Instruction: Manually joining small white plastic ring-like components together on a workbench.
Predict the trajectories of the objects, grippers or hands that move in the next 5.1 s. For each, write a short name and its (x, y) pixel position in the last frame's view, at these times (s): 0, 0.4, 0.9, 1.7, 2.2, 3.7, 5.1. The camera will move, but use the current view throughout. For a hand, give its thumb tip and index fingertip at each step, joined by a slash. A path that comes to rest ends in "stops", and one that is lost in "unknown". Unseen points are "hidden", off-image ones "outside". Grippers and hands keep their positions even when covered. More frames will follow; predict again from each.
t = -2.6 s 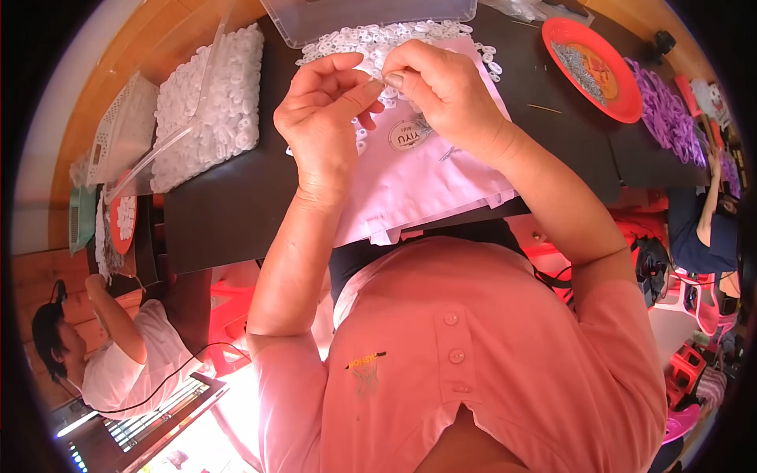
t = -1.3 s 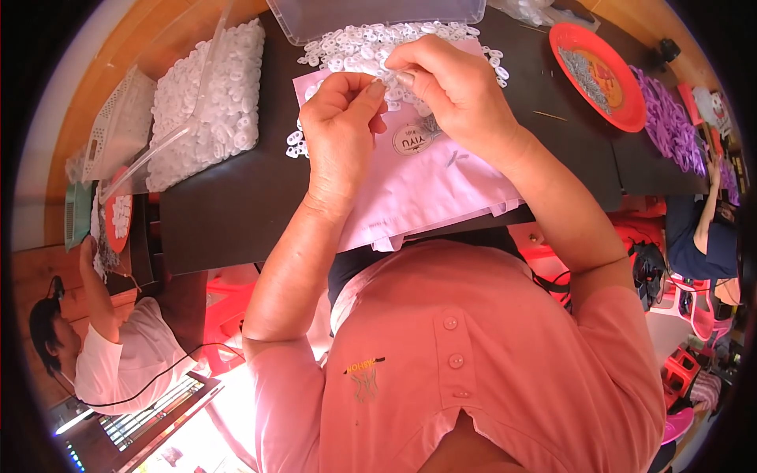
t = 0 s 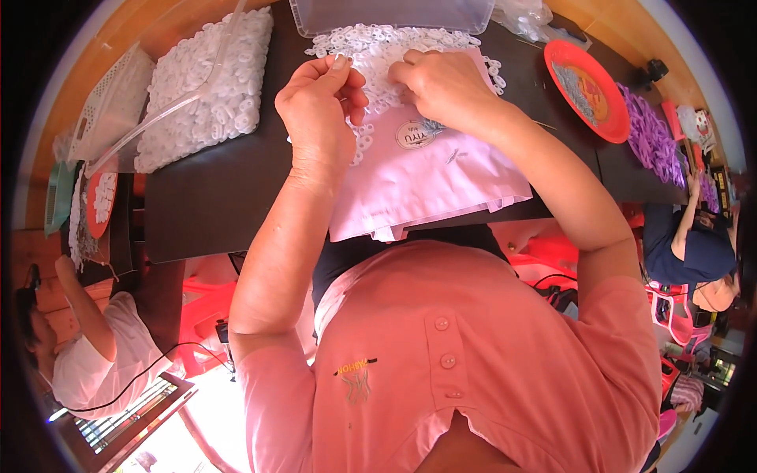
small white plastic oval piece: (342, 58) (333, 51) (337, 56) (380, 68) (393, 69) (401, 80) (405, 97)
small white plastic oval piece: hidden (383, 99) (351, 119) (395, 56) (398, 63) (402, 77) (405, 96)
left hand: (341, 59)/(346, 65) (334, 57)/(340, 58) (330, 60)/(341, 60) (374, 70)/(381, 78) (395, 74)/(391, 60) (415, 96)/(402, 65) (435, 112)/(412, 87)
right hand: (412, 91)/(406, 83) (393, 102)/(391, 96) (356, 119)/(355, 112) (404, 59)/(392, 55) (411, 62)/(402, 56) (408, 69)/(412, 88) (415, 88)/(414, 111)

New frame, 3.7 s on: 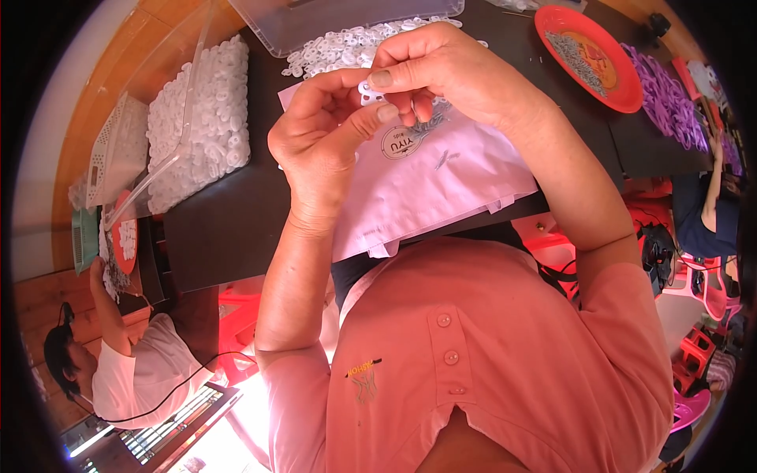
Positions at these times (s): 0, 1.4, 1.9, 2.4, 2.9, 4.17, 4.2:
pink cloth tote bag: (414, 160) (414, 160) (414, 160) (414, 160) (430, 150) stops
small white plastic oval piece: (368, 92) (370, 113) (136, 100) hidden hidden hidden hidden
small white plastic oval piece: (368, 89) (370, 112) (136, 100) hidden hidden hidden hidden
left hand: (386, 106)/(366, 76) (403, 123)/(374, 101) (163, 98)/(132, 97) (380, 190)/(385, 176) (435, 176)/(433, 155) (414, 148)/(411, 141) (416, 149)/(410, 142)
right hand: (369, 80)/(382, 97) (379, 101)/(386, 123) (646, 374)/(615, 400) (622, 437)/(628, 418) (498, 195)/(495, 175) (491, 167)/(483, 158) (491, 167)/(483, 159)

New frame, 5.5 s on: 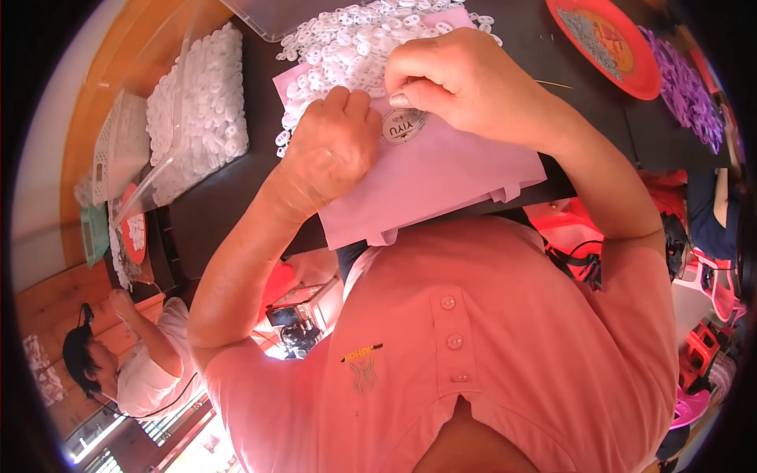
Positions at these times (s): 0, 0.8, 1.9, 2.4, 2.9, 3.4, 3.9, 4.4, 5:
small white plastic oval piece: hidden hidden (286, 147) (291, 145) (310, 121) (347, 70) (347, 71) (336, 75) (339, 78)
left hand: (362, 135)/(361, 129) (335, 42)/(344, 63) (267, 161)/(263, 151) (287, 154)/(278, 154) (315, 128)/(297, 116) (355, 82)/(344, 74) (346, 75)/(349, 70) (328, 78)/(333, 65) (337, 85)/(331, 65)
right hand: (407, 91)/(410, 91) (411, 48)/(412, 49) (398, 88)/(394, 88) (397, 106)/(394, 102) (386, 88)/(386, 85) (358, 66)/(355, 59) (366, 66)/(359, 58) (371, 68)/(361, 63) (376, 68)/(365, 65)

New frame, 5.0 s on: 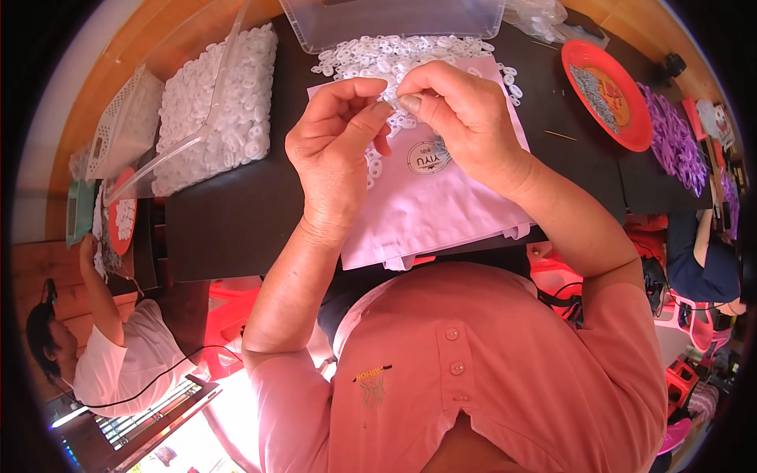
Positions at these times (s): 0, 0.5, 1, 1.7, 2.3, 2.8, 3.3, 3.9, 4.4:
small white plastic oval piece: (387, 101) (384, 109) (395, 97) (392, 109) (307, 96) (376, 214) (360, 204) (354, 201) (355, 201)
left hand: (382, 107)/(380, 87) (381, 112)/(373, 84) (388, 104)/(389, 104) (389, 113)/(387, 117) (309, 104)/(317, 109) (375, 216)/(368, 217) (358, 205)/(360, 209) (350, 205)/(355, 206) (352, 207)/(357, 207)
right hand: (420, 100)/(412, 94) (411, 107)/(403, 104) (425, 96)/(417, 91) (412, 107)/(411, 105) (411, 86)/(405, 78) (382, 158)/(370, 157) (389, 169)/(385, 157) (393, 144)/(386, 143) (404, 156)/(394, 156)

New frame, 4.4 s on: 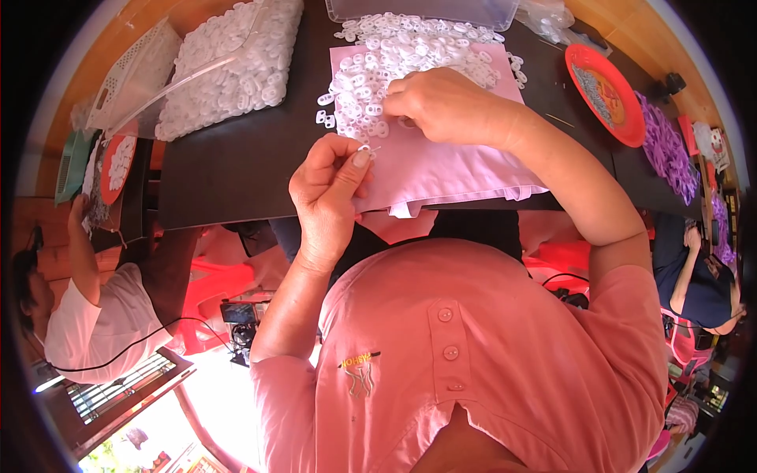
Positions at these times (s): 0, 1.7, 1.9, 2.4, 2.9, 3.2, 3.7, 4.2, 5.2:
small white plastic oval piece: (365, 149) (418, 49) (423, 48) (423, 50) (422, 52) (432, 55) (435, 60) (438, 80) outside
small white plastic oval piece: hidden (440, 41) (441, 40) (441, 42) (434, 48) (435, 50) (437, 58) (438, 79) outside
left hand: (362, 155)/(366, 156) (408, 48)/(412, 56) (414, 45)/(417, 54) (416, 49)/(419, 56) (414, 52)/(414, 57) (424, 60)/(424, 54) (441, 74)/(430, 44) (452, 103)/(441, 65) outside
right hand: (414, 119)/(405, 119) (449, 43)/(441, 36) (453, 41)/(445, 33) (452, 44)/(444, 35) (450, 50)/(439, 38) (454, 55)/(439, 38) (451, 59)/(444, 67) (450, 72)/(445, 89) (463, 48)/(455, 60)

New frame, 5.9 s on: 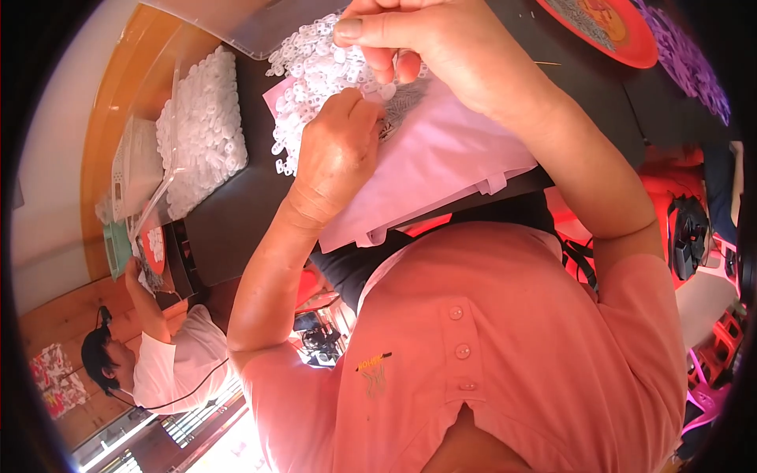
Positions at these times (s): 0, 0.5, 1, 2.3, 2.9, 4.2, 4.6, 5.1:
small white plastic oval piece: hidden hidden hidden hidden (333, 88) (335, 99) (338, 72) (333, 74)
left hand: (374, 122)/(378, 114) (371, 112)/(369, 107) (371, 119)/(372, 109) (366, 93)/(361, 90) (325, 90)/(337, 94) (327, 109)/(329, 105) (329, 80)/(335, 74) (325, 81)/(328, 75)
right hand: (341, 25)/(353, 46) (340, 33)/(353, 49) (350, 37)/(362, 51) (347, 32)/(354, 37) (347, 85)/(337, 82) (346, 79)/(340, 80) (350, 68)/(347, 65) (355, 62)/(349, 62)

